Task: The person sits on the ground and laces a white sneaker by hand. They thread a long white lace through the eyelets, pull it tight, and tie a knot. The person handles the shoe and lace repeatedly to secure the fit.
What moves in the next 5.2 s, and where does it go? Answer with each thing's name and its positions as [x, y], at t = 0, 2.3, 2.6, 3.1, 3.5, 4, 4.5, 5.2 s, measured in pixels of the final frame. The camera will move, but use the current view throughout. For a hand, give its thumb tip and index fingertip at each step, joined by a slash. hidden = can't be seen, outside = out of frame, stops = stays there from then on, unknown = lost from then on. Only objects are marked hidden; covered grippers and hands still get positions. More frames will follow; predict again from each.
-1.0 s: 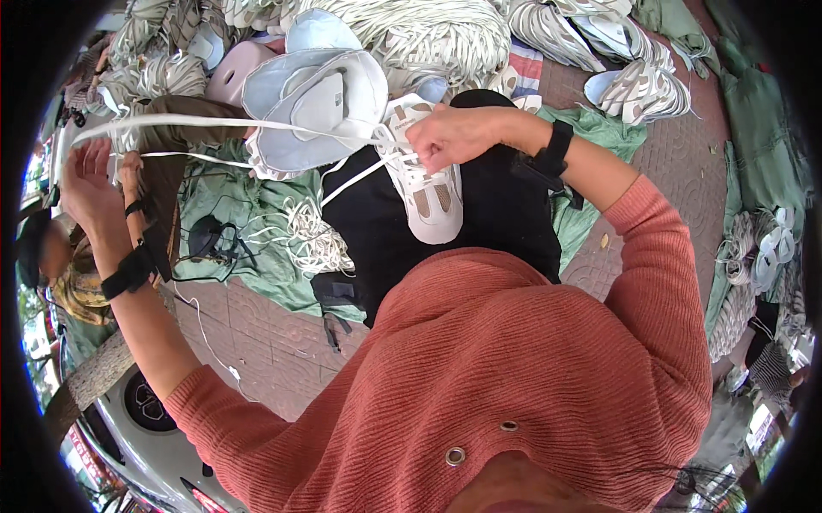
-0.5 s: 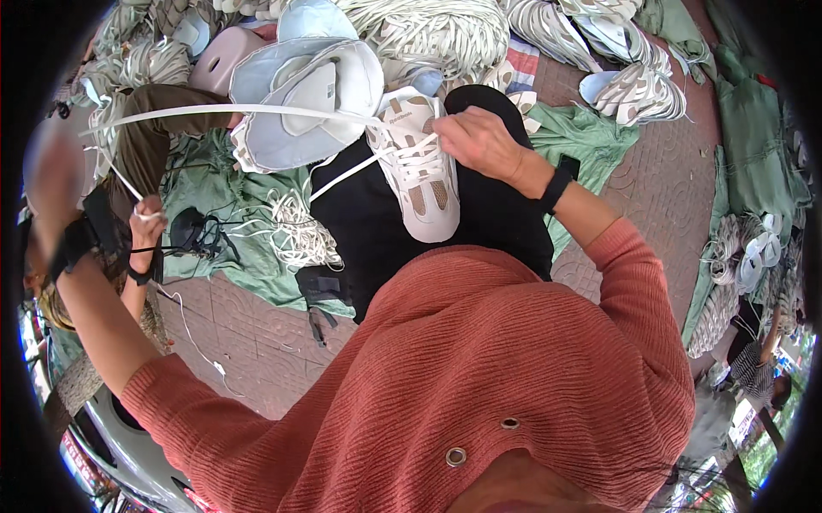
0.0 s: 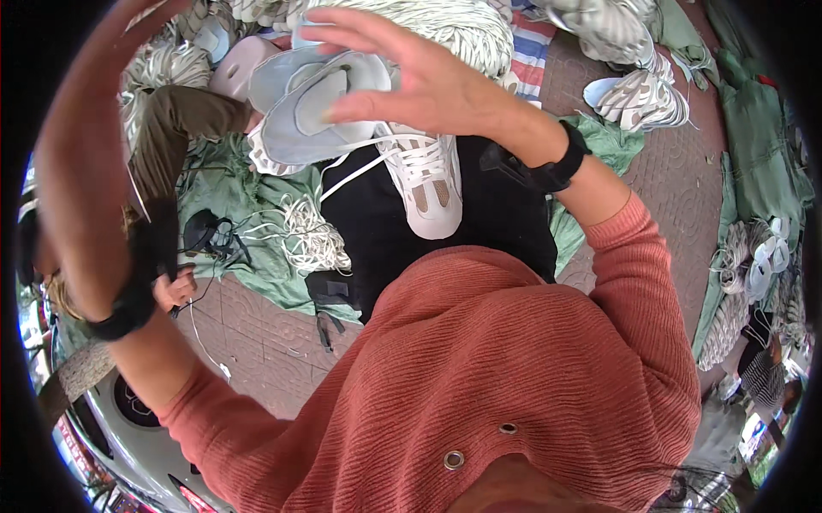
long white shoelace: [414, 156] [415, 162] [418, 166] [421, 165] stops
left hand: outside [388, 149]/[396, 143] [396, 143]/[403, 138] [395, 146]/[400, 138] [403, 150]/[401, 149] [402, 153]/[400, 151] [404, 151]/[405, 145] [400, 148]/[400, 144]
right hand: [346, 86]/[331, 47] [419, 115]/[415, 113] [416, 114]/[415, 111] [417, 113]/[417, 107] [417, 114]/[415, 110] [419, 114]/[415, 112] [423, 139]/[415, 107] [421, 135]/[415, 119]

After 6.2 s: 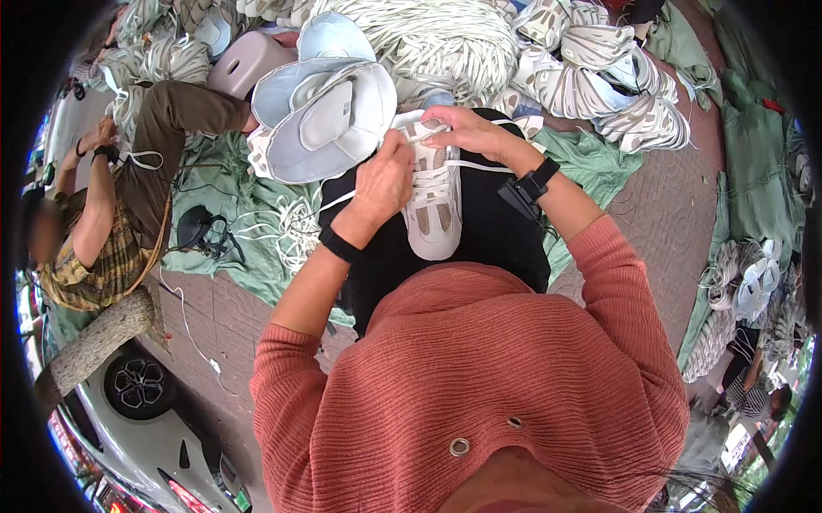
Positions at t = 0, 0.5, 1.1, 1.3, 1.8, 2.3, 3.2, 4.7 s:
left hand: [409, 165]/[410, 160] [417, 164]/[414, 159] [362, 175]/[376, 158] [382, 165]/[390, 154] [399, 167]/[402, 159] [403, 171]/[398, 169] [405, 164]/[400, 165] [396, 167]/[394, 167]
right hand: [426, 143]/[419, 128] [438, 155]/[440, 152] [555, 121]/[533, 111] [712, 169]/[710, 145] [470, 144]/[466, 127] [423, 154]/[427, 152] [430, 153]/[426, 155] [427, 150]/[438, 142]

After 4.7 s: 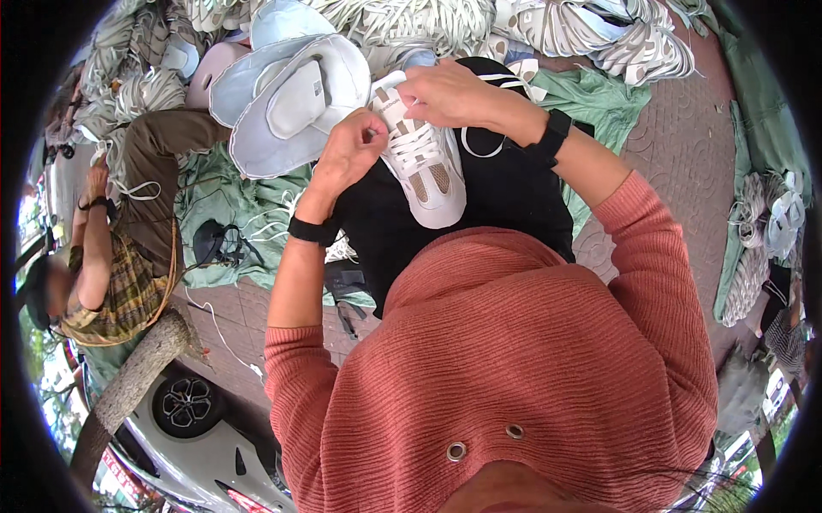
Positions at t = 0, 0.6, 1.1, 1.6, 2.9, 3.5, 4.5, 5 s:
white and beige sneaker: [420, 154] [422, 157] [422, 153] [418, 146] [404, 183] [409, 172] [425, 150] [425, 151]
long white shoelace: [412, 146] [413, 148] [415, 144] [414, 146] [384, 170] [382, 156] [426, 141] [419, 145]
left hand: [383, 138]/[381, 137] [385, 139]/[385, 137] [392, 134]/[389, 116] [368, 306]/[365, 298] [363, 130]/[370, 134] [343, 145]/[351, 140] [420, 154]/[414, 154] [383, 131]/[381, 128]
right hand: [412, 113]/[421, 101] [406, 124]/[414, 116] [423, 122]/[432, 121] [500, 41]/[475, 43] [392, 113]/[379, 107] [395, 124]/[390, 119] [425, 116]/[428, 116] [420, 112]/[423, 114]

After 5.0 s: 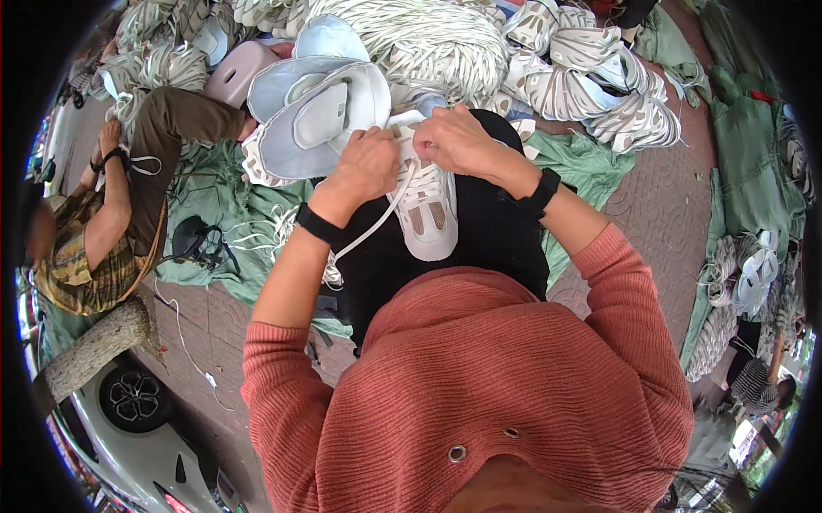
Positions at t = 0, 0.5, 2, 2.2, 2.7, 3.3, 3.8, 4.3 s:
long white shoelace: [420, 182] [419, 183] [426, 169] [434, 166] [421, 177] [418, 181] [415, 177] [420, 170]
left hand: [390, 163]/[389, 160] [400, 168]/[402, 160] [248, 266]/[247, 265] [324, 199]/[327, 193] [383, 174]/[381, 174] [383, 170]/[381, 179] [381, 178]/[374, 173] [380, 173]/[376, 167]
right hand: [428, 152]/[430, 154] [420, 164]/[416, 153] [632, 184]/[629, 180] [626, 191]/[622, 185] [491, 92]/[481, 91] [404, 166]/[396, 163] [401, 167]/[399, 167] [619, 44]/[602, 33]

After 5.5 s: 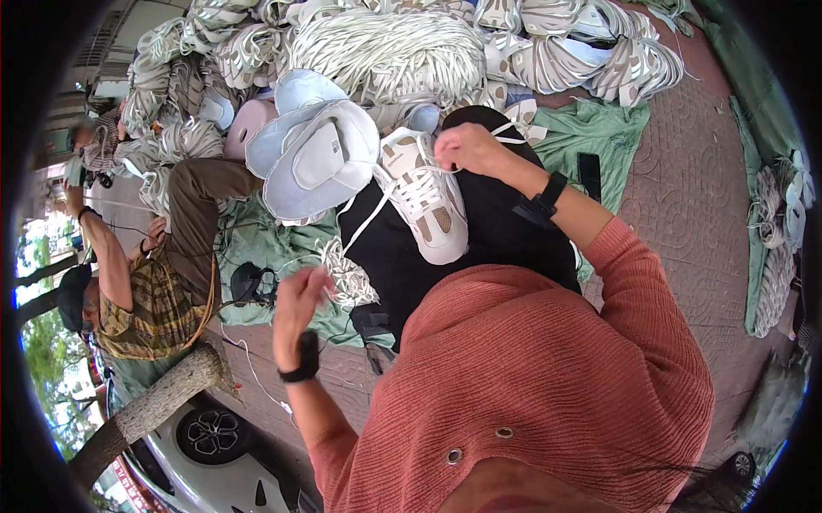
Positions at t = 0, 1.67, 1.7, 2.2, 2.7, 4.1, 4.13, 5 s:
white and beige sneaker: [424, 195] [425, 192] [426, 193] [428, 192] [433, 190] [440, 190] stops
long white shoelace: [417, 187] [407, 175] [408, 176] [403, 187] [425, 177] [455, 167] [453, 168] [425, 188]
left hand: [321, 271]/[326, 286] [118, 242]/[118, 242] [123, 240]/[127, 237] [144, 211]/[153, 193] [139, 199]/[139, 204] [384, 184]/[382, 184] [386, 185]/[384, 185] [393, 181]/[396, 189]
right hand: [438, 156]/[437, 159] [432, 158]/[420, 154] [431, 161]/[420, 159] [426, 175]/[433, 172] [436, 163]/[431, 155] [631, 81]/[631, 88] [625, 75]/[623, 81] [403, 175]/[394, 171]

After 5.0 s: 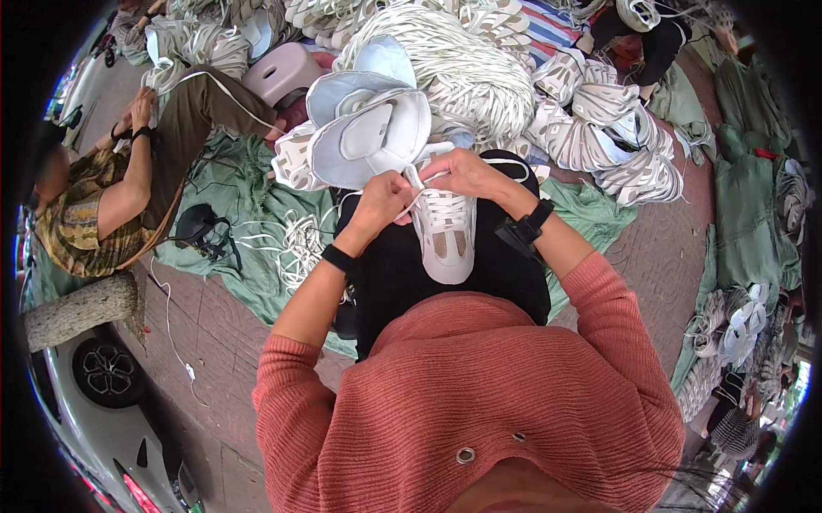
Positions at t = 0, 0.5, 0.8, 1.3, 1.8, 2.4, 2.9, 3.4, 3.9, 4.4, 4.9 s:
left hand: [416, 186]/[415, 195] [413, 201]/[405, 196] [426, 195]/[422, 186] [451, 169]/[447, 166] [175, 194]/[133, 201] [441, 173]/[446, 167] [448, 182]/[449, 172] [170, 77]/[166, 81] [210, 54]/[227, 60] [266, 205]/[268, 190] [407, 187]/[407, 181]
right hand: [430, 186]/[421, 178] [481, 123]/[471, 127] [617, 115]/[610, 112] [480, 176]/[470, 176] [478, 180]/[473, 183] [467, 188]/[463, 182] [470, 183]/[466, 167] [470, 195]/[462, 181] [437, 172]/[446, 172] [494, 242]/[487, 240] [606, 156]/[598, 153]

